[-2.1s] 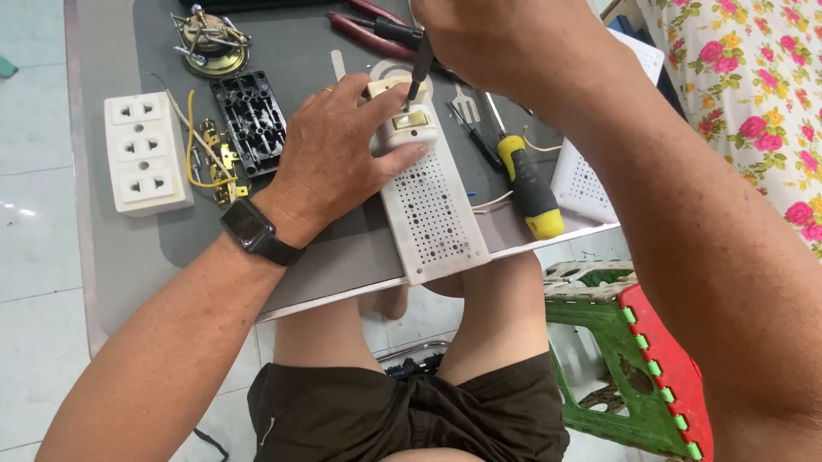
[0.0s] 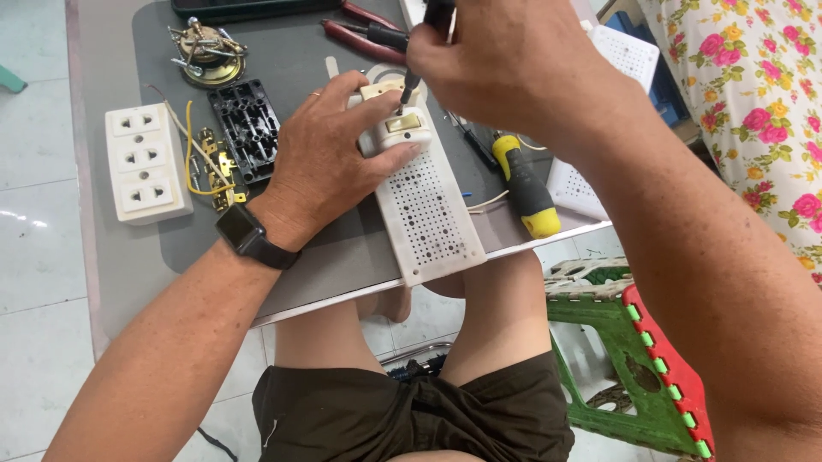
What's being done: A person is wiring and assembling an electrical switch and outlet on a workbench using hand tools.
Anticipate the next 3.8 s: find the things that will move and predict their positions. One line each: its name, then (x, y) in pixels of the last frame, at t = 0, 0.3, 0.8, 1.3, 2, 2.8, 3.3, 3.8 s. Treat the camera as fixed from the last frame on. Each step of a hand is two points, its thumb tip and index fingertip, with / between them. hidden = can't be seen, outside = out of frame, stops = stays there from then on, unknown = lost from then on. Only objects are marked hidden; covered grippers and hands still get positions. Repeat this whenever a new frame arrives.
dark screwdriver with blue cap: (423, 51) (428, 53) (458, 59) (450, 65) (483, 252) (624, 114) (447, 88) (433, 88)
left hand: (414, 152)/(395, 102) (412, 141)/(399, 109) (399, 118)/(408, 105) (398, 113)/(414, 105) (350, 26)/(331, 43) (376, 131)/(372, 74) (402, 162)/(398, 98) (401, 162)/(392, 95)
right hand: (429, 34)/(444, 45) (431, 28)/(439, 21) (454, 43)/(429, 4) (457, 31)/outside (516, 238)/(513, 221) (614, 66)/(607, 42) (439, 20)/(436, 12) (419, 41)/(411, 26)

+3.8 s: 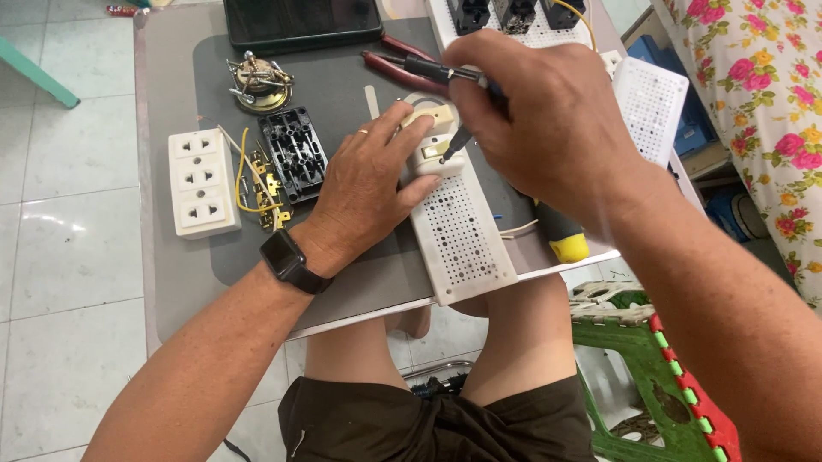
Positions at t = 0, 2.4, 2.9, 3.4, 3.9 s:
left hand: (433, 184)/(429, 123) (453, 173)/(425, 108) (449, 178)/(423, 104) (447, 178)/(440, 135) (446, 183)/(420, 141)

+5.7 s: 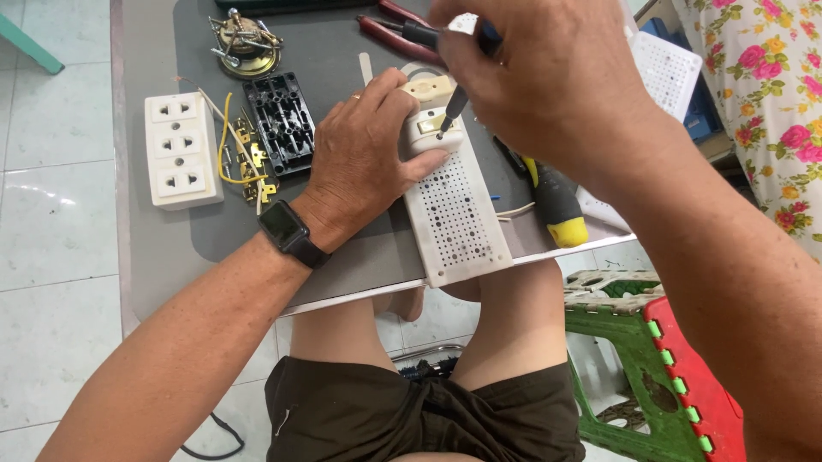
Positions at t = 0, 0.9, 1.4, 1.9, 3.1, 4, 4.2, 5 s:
right hand: (461, 31)/(436, 16) (455, 51)/(433, 20) (460, 32)/(492, 53) (484, 59)/(450, 15) (459, 49)/(482, 50) (450, 43)/(451, 24) (451, 43)/(466, 35) (466, 43)/(459, 15)

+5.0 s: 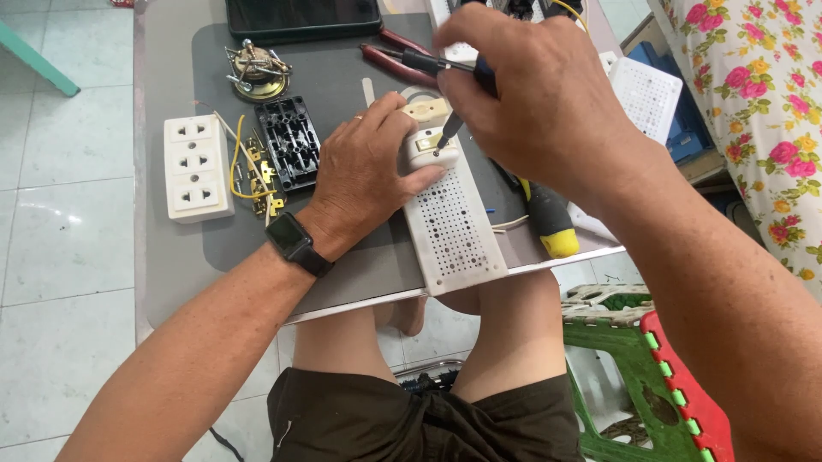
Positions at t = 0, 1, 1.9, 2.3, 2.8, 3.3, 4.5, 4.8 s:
dark screwdriver with blue cap: (461, 110) (464, 112) (463, 113) (464, 110) (461, 111) (462, 104) (578, 227) (609, 259)
left hand: (443, 174)/(401, 143) (443, 174)/(408, 137) (442, 174)/(403, 141) (441, 174)/(406, 138) (438, 173)/(410, 137) (440, 160)/(432, 148) (437, 150)/(434, 171) (433, 145)/(426, 160)
right hand: (457, 71)/(450, 47) (459, 69)/(458, 45) (460, 69)/(452, 47) (457, 68)/(444, 43) (454, 72)/(450, 40) (474, 68)/(441, 22) (517, 148)/(505, 94) (620, 265)/(627, 246)

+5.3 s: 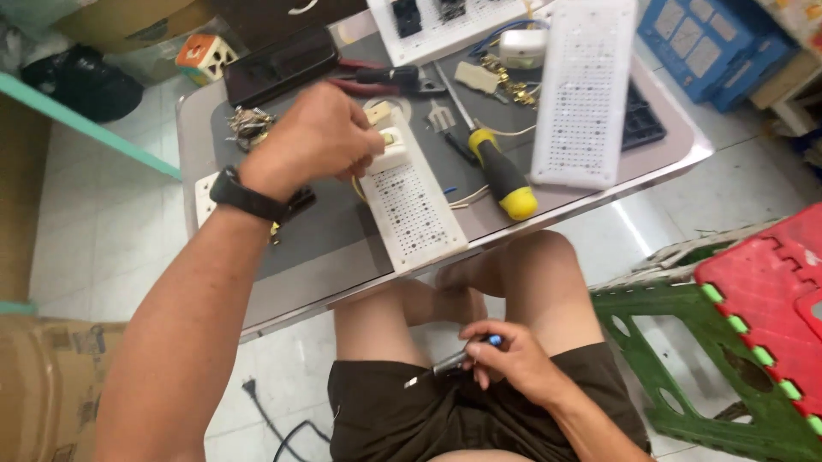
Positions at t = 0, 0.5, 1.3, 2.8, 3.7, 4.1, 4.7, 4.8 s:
dark screwdriver with blue cap: (456, 359) (460, 361) (467, 364) (373, 275) (453, 318) (463, 353) (493, 295) (497, 209)
white rocker switch with wires: (387, 146) (387, 146) (393, 142) (124, 48) (239, 187) (226, 189) stops
left hand: (370, 145)/(366, 168) (221, 173)/(209, 188) (421, 149)/(360, 123) (39, 11)/(113, 23) (269, 200)/(237, 151) (193, 189)/(154, 142) (376, 134)/(369, 116) (385, 136)/(366, 108)
right hand: (469, 349)/(461, 340) (587, 407)/(597, 427) (474, 344)/(455, 343) (397, 295)/(388, 287) (458, 328)/(461, 320) (464, 340)/(466, 344) (503, 290)/(501, 268) (465, 230)/(454, 204)

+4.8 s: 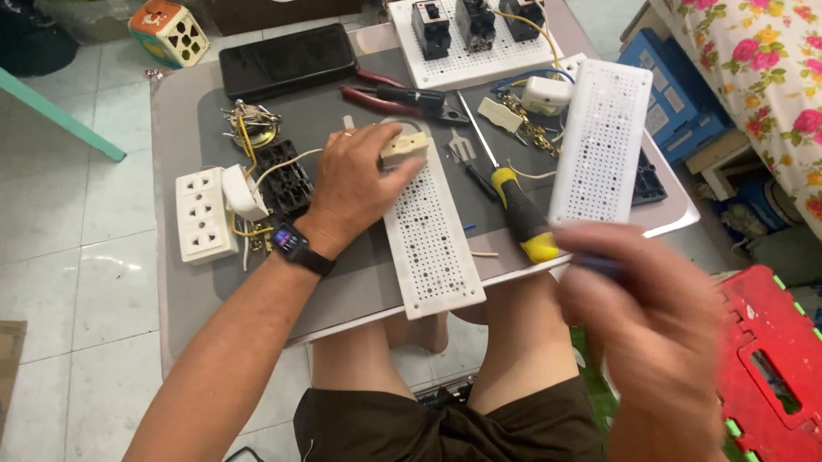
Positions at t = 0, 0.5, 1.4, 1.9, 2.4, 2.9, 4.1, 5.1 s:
dark screwdriver with blue cap: (588, 266) (422, 272) (482, 81) (468, 74) (442, 96) (403, 130) (396, 135) (408, 115)
beige fuse cover: (405, 146) (407, 144) (284, 170) stops
white perforated mounting board: (426, 226) (426, 226) (426, 226) (422, 227) (432, 229) (441, 235) stops
left hand: (419, 161)/(402, 128) (416, 148)/(414, 140) (423, 173)/(404, 126) (412, 159)/(403, 130) (421, 161)/(412, 133) (418, 172)/(397, 164) stops
right hand: (549, 283)/(535, 254) (394, 248)/(379, 233) (476, 26)/(466, 48) outside/(452, 70) (445, 37)/(412, 69) (386, 64)/(354, 67) (376, 74)/(387, 74) (391, 89)/(395, 81)

